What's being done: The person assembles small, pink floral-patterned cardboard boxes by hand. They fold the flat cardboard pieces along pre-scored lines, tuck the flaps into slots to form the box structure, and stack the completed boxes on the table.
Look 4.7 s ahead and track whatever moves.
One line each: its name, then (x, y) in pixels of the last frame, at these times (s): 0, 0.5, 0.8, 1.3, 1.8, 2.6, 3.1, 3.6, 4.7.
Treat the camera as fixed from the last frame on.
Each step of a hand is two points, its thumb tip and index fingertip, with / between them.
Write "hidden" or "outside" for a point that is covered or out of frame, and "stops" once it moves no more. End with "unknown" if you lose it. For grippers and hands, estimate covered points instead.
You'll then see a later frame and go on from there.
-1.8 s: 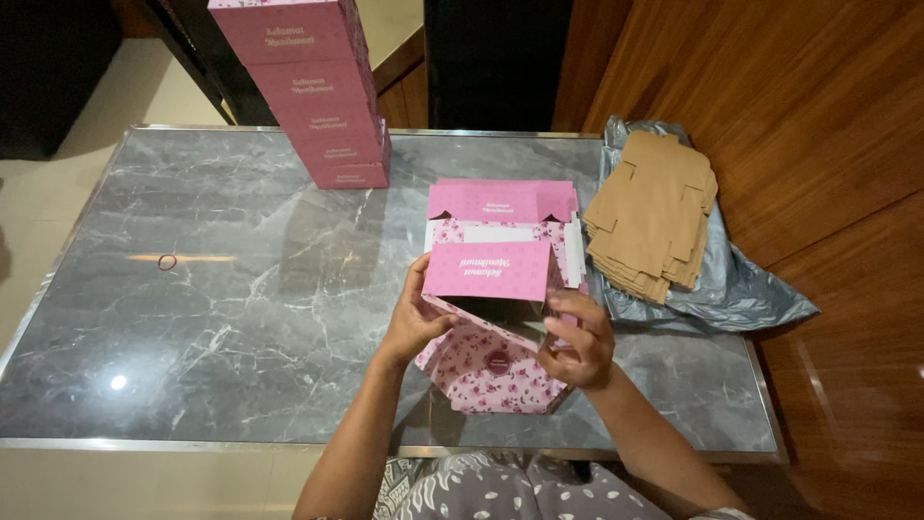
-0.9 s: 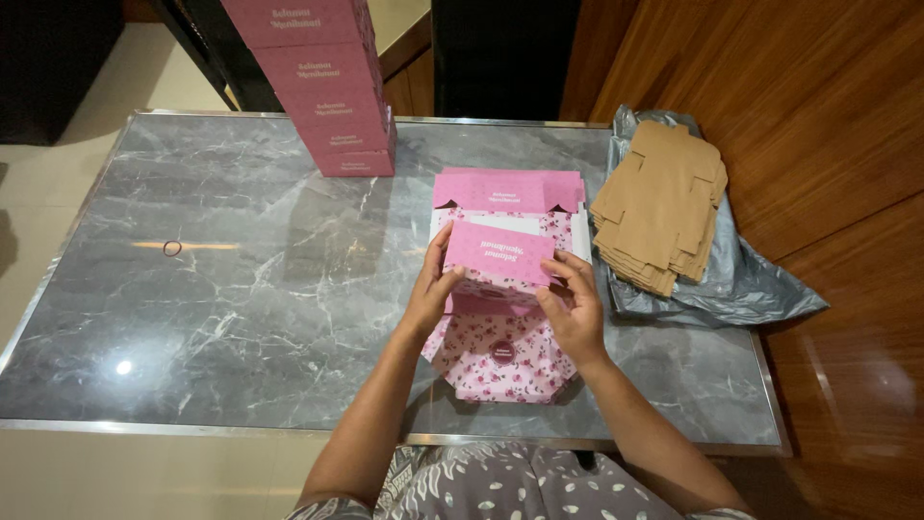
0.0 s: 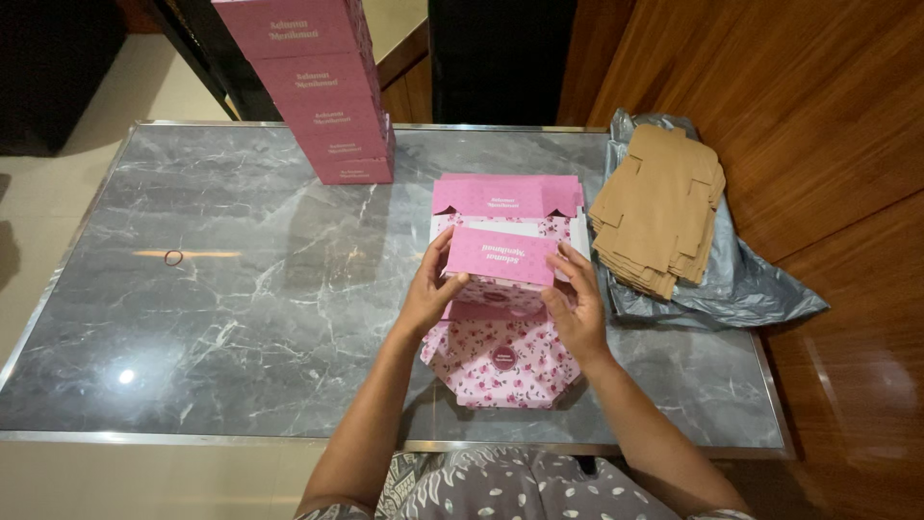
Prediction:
assembled pink floral box: (501, 269) (506, 279) (423, 259) (345, 247) stops
pink floral box blank with tan inside: (505, 279) (505, 279) (505, 279) (505, 279) (505, 279) (609, 201) (496, 239) (495, 236) (500, 230)
left hand: (470, 274)/(452, 228) (471, 282)/(460, 240) (383, 257)/(387, 250) (304, 239)/(294, 243) (397, 260)/(376, 230) (462, 301)/(457, 274) (504, 348)/(503, 322) (498, 336)/(499, 319) (502, 331)/(467, 274)
right hand: (542, 290)/(548, 259) (556, 274)/(550, 250) (526, 290)/(539, 245) (521, 317)/(520, 286) (509, 412)/(484, 365) (660, 293)/(662, 257) (537, 366)/(522, 350) (500, 399)/(508, 338) (522, 350)/(543, 298)

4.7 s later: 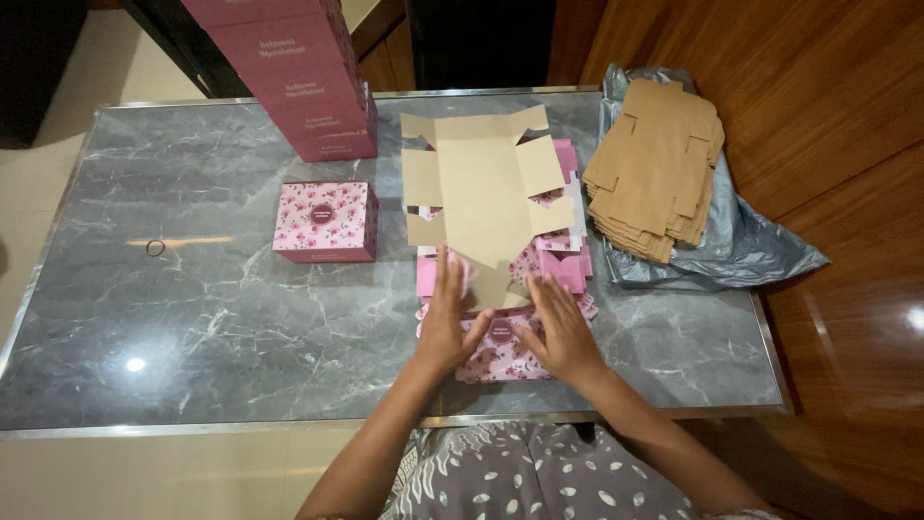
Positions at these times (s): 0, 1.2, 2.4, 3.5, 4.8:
pink floral box blank with tan inside: (485, 207) (507, 256) (515, 260) (517, 271) (522, 267)
left hand: (492, 312)/(453, 255) (496, 355)/(483, 304) (491, 293)/(478, 247) (481, 234)/(469, 191) (490, 177)/(456, 139)
right hand: (514, 329)/(534, 275) (530, 310)/(537, 268) (596, 258)/(625, 236) (533, 228)/(536, 222) (538, 207)/(555, 162)

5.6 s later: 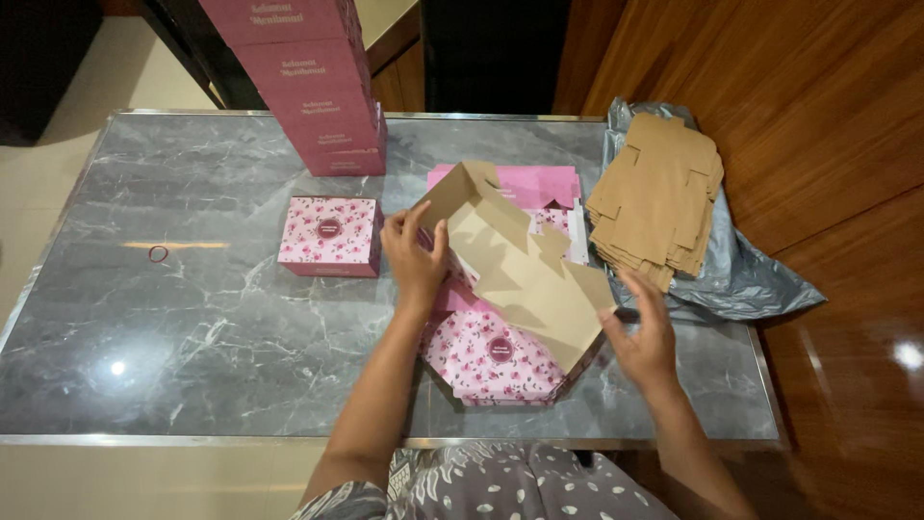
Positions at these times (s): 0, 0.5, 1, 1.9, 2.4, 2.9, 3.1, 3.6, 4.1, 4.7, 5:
pink floral box blank with tan inside: (508, 263) (513, 254) (523, 230) (505, 252) (507, 252) (510, 252) (500, 247) (508, 231) (499, 239) (491, 242) (491, 243)
left hand: (443, 224)/(425, 204) (414, 283)/(425, 264) (469, 297)/(474, 281) (511, 262)/(519, 265) (512, 254)/(522, 261) (524, 264)/(533, 271) (526, 263)/(541, 253) (458, 264)/(490, 253) (489, 280)/(483, 273) (499, 283)/(502, 278) (502, 279)/(504, 275)
right hand: (598, 314)/(619, 276) (578, 317)/(563, 287) (540, 299)/(550, 295) (533, 328)/(544, 298) (547, 326)/(550, 307) (538, 317)/(549, 293) (551, 310)/(564, 282) (591, 263)/(608, 239) (515, 314)/(524, 297) (545, 294)/(557, 294) (545, 294)/(555, 294)

